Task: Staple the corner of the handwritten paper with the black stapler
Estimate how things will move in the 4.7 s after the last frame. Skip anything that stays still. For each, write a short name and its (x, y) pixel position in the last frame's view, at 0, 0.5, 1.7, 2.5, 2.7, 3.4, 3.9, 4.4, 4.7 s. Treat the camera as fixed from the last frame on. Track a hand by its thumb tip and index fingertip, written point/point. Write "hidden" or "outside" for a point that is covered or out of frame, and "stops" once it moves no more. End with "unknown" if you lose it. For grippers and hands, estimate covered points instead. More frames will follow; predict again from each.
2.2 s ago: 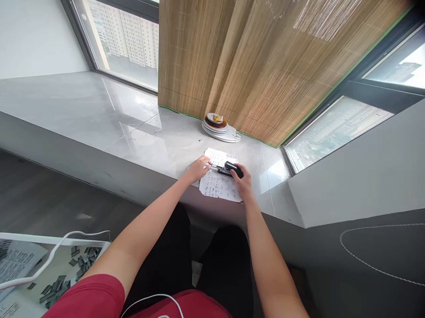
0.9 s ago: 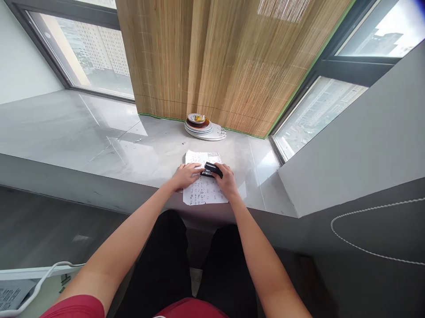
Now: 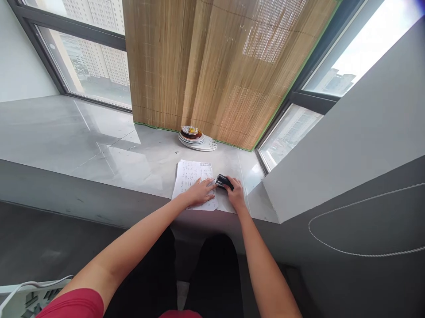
black stapler: (224, 183) (233, 180) (203, 181) (189, 177) (196, 176) (207, 182) stops
small strip of staples: hidden hidden hidden hidden hidden (181, 166) (207, 164) (233, 156) (231, 158)
left hand: (214, 196)/(219, 185) (216, 198)/(220, 190) (169, 164)/(182, 162) unknown
right hand: (226, 184)/(224, 177) (234, 182)/(235, 176) (214, 181)/(211, 179) (193, 182)/(184, 179) (203, 180)/(197, 174) (185, 173)/(178, 167) (208, 168)/(207, 164) (232, 160)/(229, 160) (226, 164)/(224, 163)

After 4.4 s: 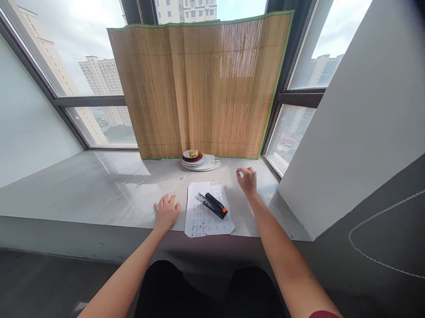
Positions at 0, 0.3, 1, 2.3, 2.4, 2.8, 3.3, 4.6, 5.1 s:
black stapler: (214, 206) (214, 206) (214, 206) (215, 205) (215, 205) (214, 206) (214, 205) (212, 190) (213, 191)
small strip of staples: (238, 170) (236, 173) (232, 177) stops
left hand: (176, 203)/(175, 197) (176, 203)/(175, 197) (184, 190)/(188, 187) (196, 199)/(200, 199) (195, 199)/(200, 199) (198, 198)/(200, 193) (201, 198)/(202, 196) (202, 199)/(201, 186) (202, 200)/(207, 192)
right hand: (237, 174)/(235, 175) (233, 180)/(231, 179) (227, 181)/(237, 186) (220, 212)/(215, 208) (219, 212)/(213, 206) (213, 210)/(208, 206) (214, 209)/(209, 205) (210, 192)/(207, 183) (209, 193)/(206, 185)

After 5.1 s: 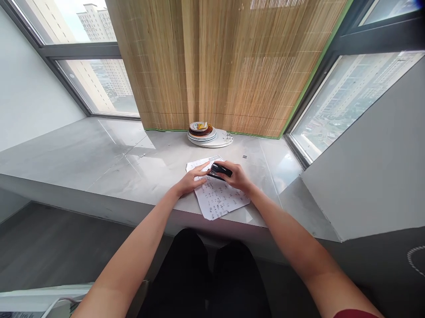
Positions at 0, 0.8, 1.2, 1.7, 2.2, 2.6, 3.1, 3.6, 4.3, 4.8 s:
black stapler: (220, 171) (236, 162) (238, 161) (233, 161) (231, 161) (231, 162) (233, 160) (232, 160) (230, 162) (230, 163)
handwritten paper: (218, 189) (210, 195) (214, 192) (220, 193) stops
left hand: (208, 180)/(214, 171) (223, 172)/(226, 165) (225, 175)/(232, 171) (226, 178)/(233, 172) stops
right hand: (216, 173)/(213, 163) (238, 160)/(231, 155) (237, 160)/(230, 155) (234, 160)/(226, 155) (233, 160)/(224, 156) (233, 161)/(223, 158) (235, 161)/(225, 156) (234, 161)/(224, 157) (232, 161)/(222, 157) (231, 162)/(221, 161)

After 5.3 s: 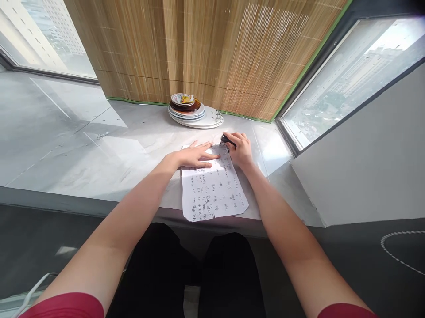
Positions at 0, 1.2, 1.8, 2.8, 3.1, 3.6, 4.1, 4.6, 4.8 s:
black stapler: (227, 140) (226, 163) (200, 166) (200, 166) (200, 166) (200, 166) (200, 166) (201, 165) (202, 162)
handwritten paper: (212, 182) (227, 180) (227, 180) (174, 182) (144, 181) (196, 178) (199, 180) (200, 189) (200, 189)
left hand: (212, 167)/(219, 159) (192, 132)/(190, 143) (189, 132)/(187, 143) (123, 153)/(127, 147) (117, 149)/(124, 147) (125, 156)/(127, 151) (163, 168)/(171, 160) (182, 171)/(186, 161) (182, 171)/(186, 161)
right hand: (228, 143)/(222, 134) (222, 167)/(226, 164) (241, 148)/(234, 143) (175, 143)/(180, 136) (149, 144)/(157, 131) (197, 145)/(203, 135) (200, 144)/(204, 135) (207, 165)/(211, 165) (202, 177)/(207, 173)

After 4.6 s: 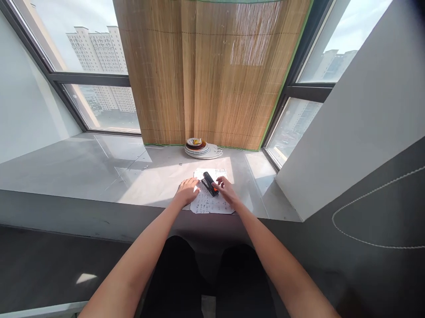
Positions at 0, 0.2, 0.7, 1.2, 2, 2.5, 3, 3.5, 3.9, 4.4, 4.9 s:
small strip of staples: hidden hidden hidden hidden hidden hidden (184, 189) (183, 189) (194, 182) (235, 168) (232, 166)
left hand: (198, 188)/(200, 182) (197, 188)/(199, 181) (194, 187)/(199, 182) (192, 182)/(196, 179) (192, 182)/(197, 180) (183, 177)/(191, 173) (179, 181)/(187, 175) (180, 180)/(191, 176) (183, 177)/(189, 180) (182, 185)/(182, 180) (180, 185)/(182, 180)
right hand: (214, 182)/(217, 182) (211, 191)/(214, 188) (227, 180)/(224, 188) (226, 182)/(227, 193) (214, 191)/(214, 185) (215, 193)/(206, 184) (213, 189)/(209, 182) (189, 190)/(186, 188) (195, 184)/(191, 186) (234, 169)/(233, 172) (234, 177)/(231, 174)

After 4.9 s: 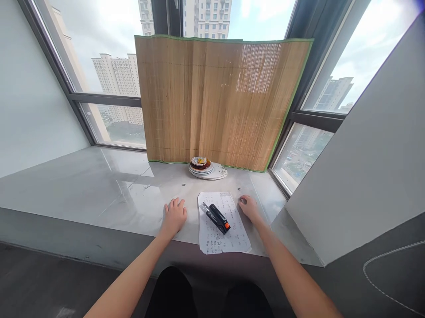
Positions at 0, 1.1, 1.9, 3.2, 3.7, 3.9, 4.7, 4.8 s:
left hand: (183, 209)/(185, 203) (198, 201)/(202, 199) (206, 212)/(209, 212) (205, 211)/(207, 211) (202, 204)/(204, 207) (202, 204)/(204, 207) (205, 209)/(206, 207) (205, 209)/(206, 209)
right hand: (240, 202)/(237, 198) (230, 212)/(227, 213) (222, 218)/(220, 212) stops

